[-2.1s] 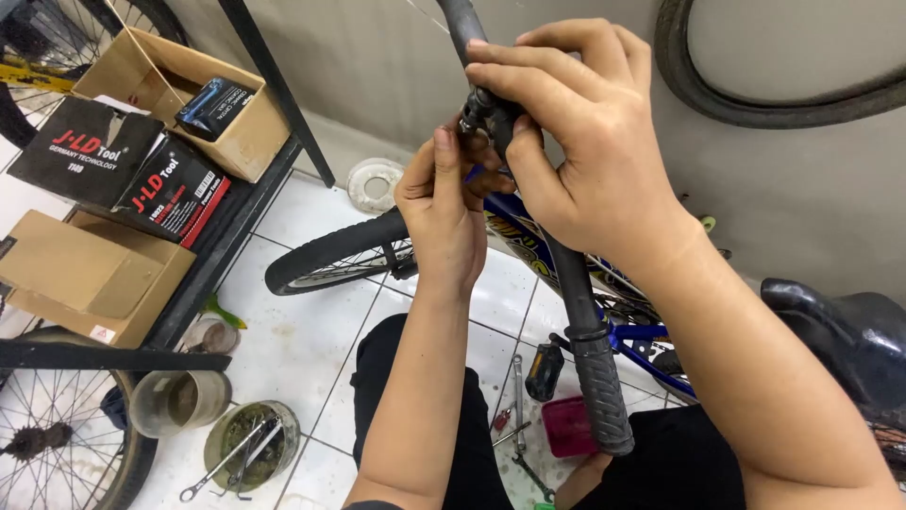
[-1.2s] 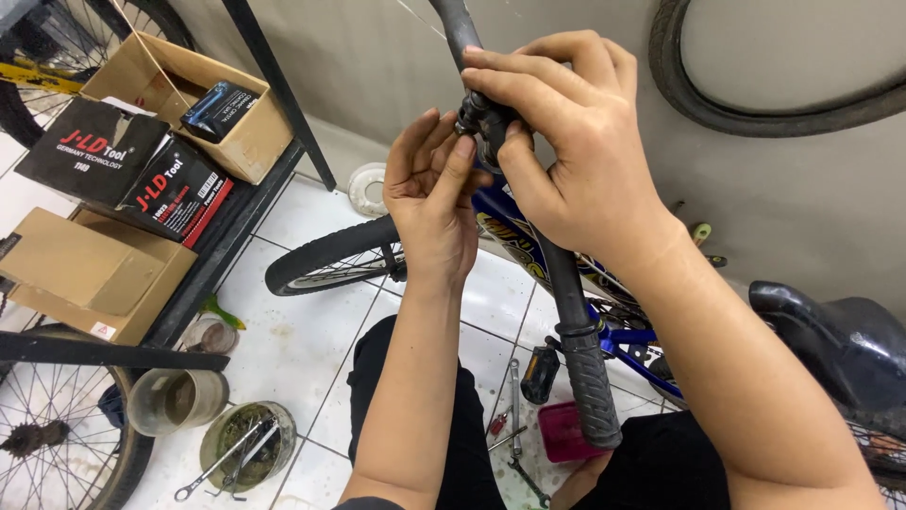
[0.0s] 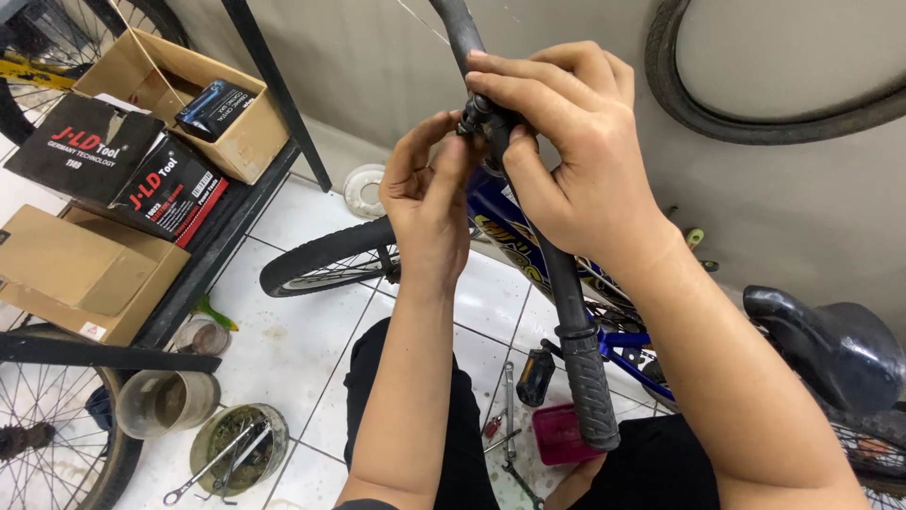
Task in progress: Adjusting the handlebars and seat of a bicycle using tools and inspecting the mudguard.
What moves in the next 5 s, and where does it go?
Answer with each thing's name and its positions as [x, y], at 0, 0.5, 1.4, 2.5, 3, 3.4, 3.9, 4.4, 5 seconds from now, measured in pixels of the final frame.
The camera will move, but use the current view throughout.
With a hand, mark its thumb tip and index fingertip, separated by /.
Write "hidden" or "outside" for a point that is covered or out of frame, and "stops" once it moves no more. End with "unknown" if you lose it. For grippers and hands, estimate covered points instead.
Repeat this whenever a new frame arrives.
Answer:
blue bicycle: [586, 297] [587, 297] [589, 299] [574, 280] [570, 277] [572, 282] stops
left hand: [453, 146]/[444, 122] [431, 133]/[476, 137] [462, 136]/[477, 124] [434, 104]/[483, 139] [476, 126]/[485, 113] [464, 119]/[490, 129] [460, 124]/[493, 137] [474, 130]/[479, 112] [479, 129]/[488, 110]
right hand: [523, 128]/[471, 84] [523, 131]/[473, 85] [521, 130]/[471, 84] [541, 126]/[494, 76] [546, 130]/[501, 81] [549, 130]/[494, 79] [541, 129]/[489, 82] stops

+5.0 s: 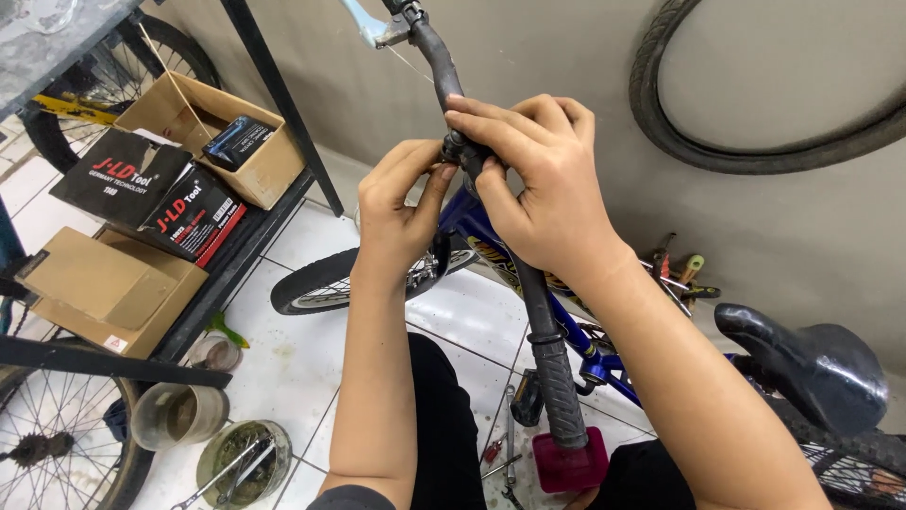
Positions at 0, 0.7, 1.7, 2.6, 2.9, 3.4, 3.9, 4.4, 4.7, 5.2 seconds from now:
blue bicycle: [561, 305] [560, 304] [578, 297] [582, 284] [585, 276] stops
long metal stem bolt: [500, 466] [500, 466] [500, 466] [500, 466] [500, 466] [500, 466] [500, 466] [500, 466] [500, 466] [518, 428]
left hand: [450, 163]/[458, 147] [450, 158]/[458, 144] [538, 229]/[481, 170] [534, 211]/[476, 150] [547, 244]/[521, 251] [644, 412]/[635, 388] [601, 390]/[598, 363] [590, 400]/[583, 359] [585, 399]/[580, 355] [593, 391]/[588, 353]
right hand: [495, 161]/[451, 123] [506, 164]/[463, 134] [417, 212]/[396, 196] [497, 345]/[484, 343] [532, 435]/[540, 439] [561, 508]/outside outside/[493, 509] [479, 474]/[471, 459] [481, 476]/[469, 460] [512, 461]/[500, 451]

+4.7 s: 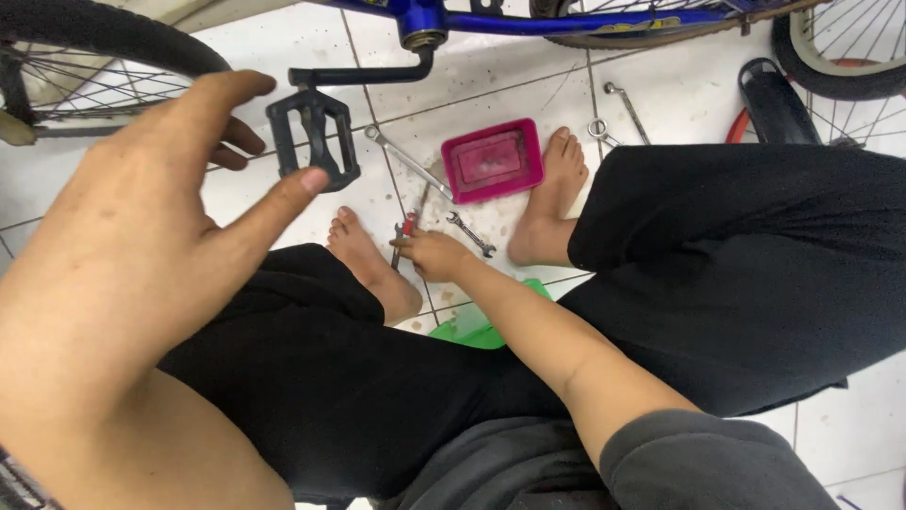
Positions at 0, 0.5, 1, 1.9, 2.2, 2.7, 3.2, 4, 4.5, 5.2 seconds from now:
blue bicycle: [403, 9] [403, 9] [403, 9] [403, 9] outside outside outside outside stops
long metal stem bolt: [423, 200] [419, 189] [406, 210] hidden hidden hidden hidden hidden hidden hidden
left hand: [318, 182]/[265, 84] [322, 153]/[279, 65] [346, 46]/outside unknown
right hand: [419, 261]/[398, 256] [441, 222]/[425, 221] [391, 208]/[411, 216] unknown

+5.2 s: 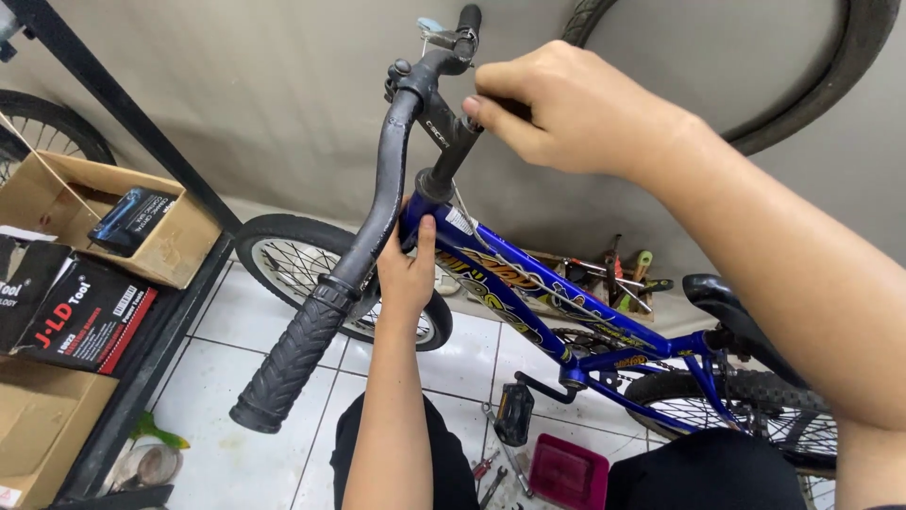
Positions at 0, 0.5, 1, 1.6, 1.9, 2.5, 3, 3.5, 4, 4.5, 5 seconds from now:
left hand: [427, 219]/[415, 197] [429, 218]/[416, 198] [447, 215]/[418, 207] stops
right hand: [469, 108]/[524, 119] [465, 110]/[519, 123] [489, 149]/[497, 135] [471, 126]/[503, 114] [467, 125]/[502, 123] [464, 137]/[497, 127] [447, 135]/[519, 135] [449, 120]/[517, 137] [444, 121]/[512, 135] [448, 115]/[498, 129] [454, 119]/[500, 143]

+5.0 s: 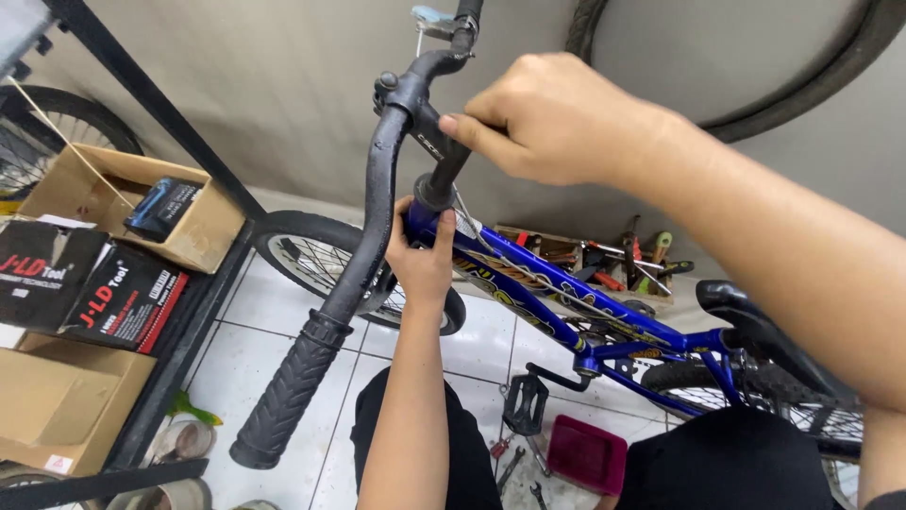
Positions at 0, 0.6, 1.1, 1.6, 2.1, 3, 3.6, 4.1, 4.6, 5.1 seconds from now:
right hand: [452, 127]/[501, 148] [441, 134]/[512, 134] [436, 134]/[507, 139] [449, 125]/[490, 134] [448, 144]/[495, 134] [447, 122]/[489, 126] [453, 129]/[489, 127] [462, 95]/[517, 132] [450, 124]/[492, 140] [448, 117]/[504, 134]

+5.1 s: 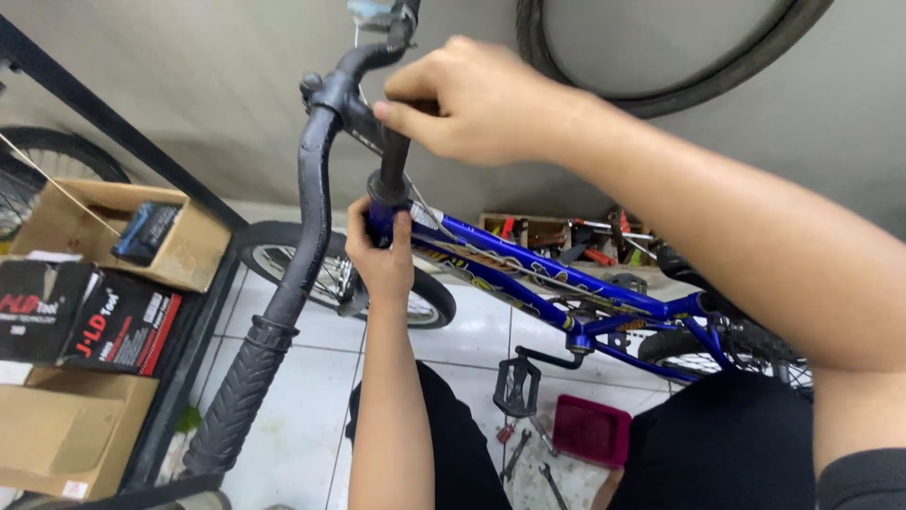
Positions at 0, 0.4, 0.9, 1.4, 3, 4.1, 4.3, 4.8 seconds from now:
blue bicycle: [535, 275] [502, 252] [544, 277] [544, 277] [544, 277] [560, 270] [567, 273] [569, 292]
double open-end wrench: [552, 486] [552, 486] [552, 486] [552, 486] [531, 475] [765, 324] [753, 320] hidden
left hand: [401, 212]/[384, 201] [424, 230]/[374, 196] [417, 266]/[385, 261] [733, 463]/[734, 462] [655, 351]/[647, 342] [683, 373]/[683, 312] [681, 366]/[697, 307] [683, 350]/[691, 294]
right hand: [381, 110]/[438, 121] [515, 324]/[514, 352] [603, 491]/[605, 457] outside/[668, 497] [539, 497]/[542, 482] [790, 342]/[776, 331] [778, 332]/[766, 324] [789, 326]/[784, 323]

